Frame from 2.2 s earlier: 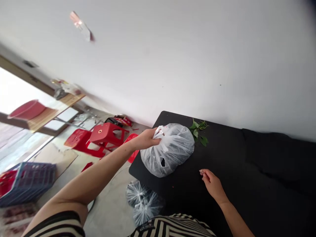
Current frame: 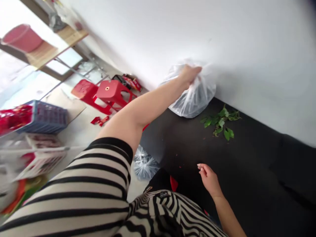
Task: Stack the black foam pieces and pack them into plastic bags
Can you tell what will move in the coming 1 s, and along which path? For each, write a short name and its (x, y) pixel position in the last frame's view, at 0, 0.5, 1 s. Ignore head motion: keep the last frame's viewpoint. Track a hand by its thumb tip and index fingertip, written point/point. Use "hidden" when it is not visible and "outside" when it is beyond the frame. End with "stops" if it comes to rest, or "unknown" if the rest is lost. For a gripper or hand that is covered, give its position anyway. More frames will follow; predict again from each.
tied plastic bag of black foam pieces: (192, 92) (193, 89) (208, 107)
left hand: (201, 71)/(198, 72) (188, 54)/(195, 59) (209, 86)/(206, 95)

